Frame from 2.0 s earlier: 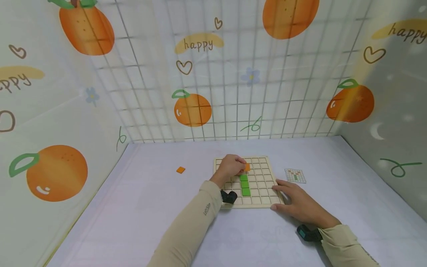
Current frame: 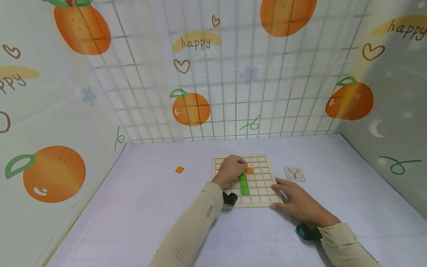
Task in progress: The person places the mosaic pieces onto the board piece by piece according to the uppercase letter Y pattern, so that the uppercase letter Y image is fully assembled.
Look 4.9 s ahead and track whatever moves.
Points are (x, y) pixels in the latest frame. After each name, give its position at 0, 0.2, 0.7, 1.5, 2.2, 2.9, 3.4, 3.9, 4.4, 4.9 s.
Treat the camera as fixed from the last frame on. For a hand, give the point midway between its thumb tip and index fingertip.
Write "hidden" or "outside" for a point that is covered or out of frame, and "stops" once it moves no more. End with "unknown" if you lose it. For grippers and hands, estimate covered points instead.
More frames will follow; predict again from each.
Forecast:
left hand: (246, 165) (244, 163) (239, 159) (211, 157) (183, 157) (178, 165) stops

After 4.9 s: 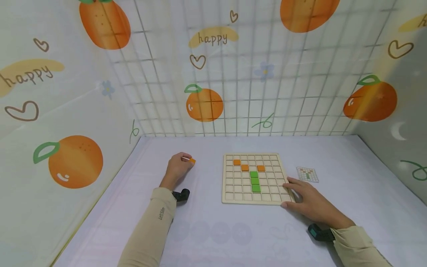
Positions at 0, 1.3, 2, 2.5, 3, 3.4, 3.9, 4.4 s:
orange square mosaic tile: (192, 161) (234, 154) (249, 157) (258, 158) (261, 157) (265, 158) (266, 160) (266, 161)
left hand: (191, 161) (234, 154) (248, 157) (255, 158) (259, 157) (262, 158) stops

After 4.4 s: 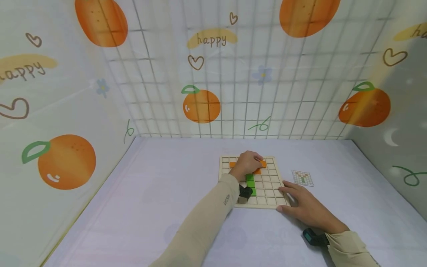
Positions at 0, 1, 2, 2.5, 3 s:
left hand: (261, 163) (261, 163) (255, 158) (239, 155) (228, 157)

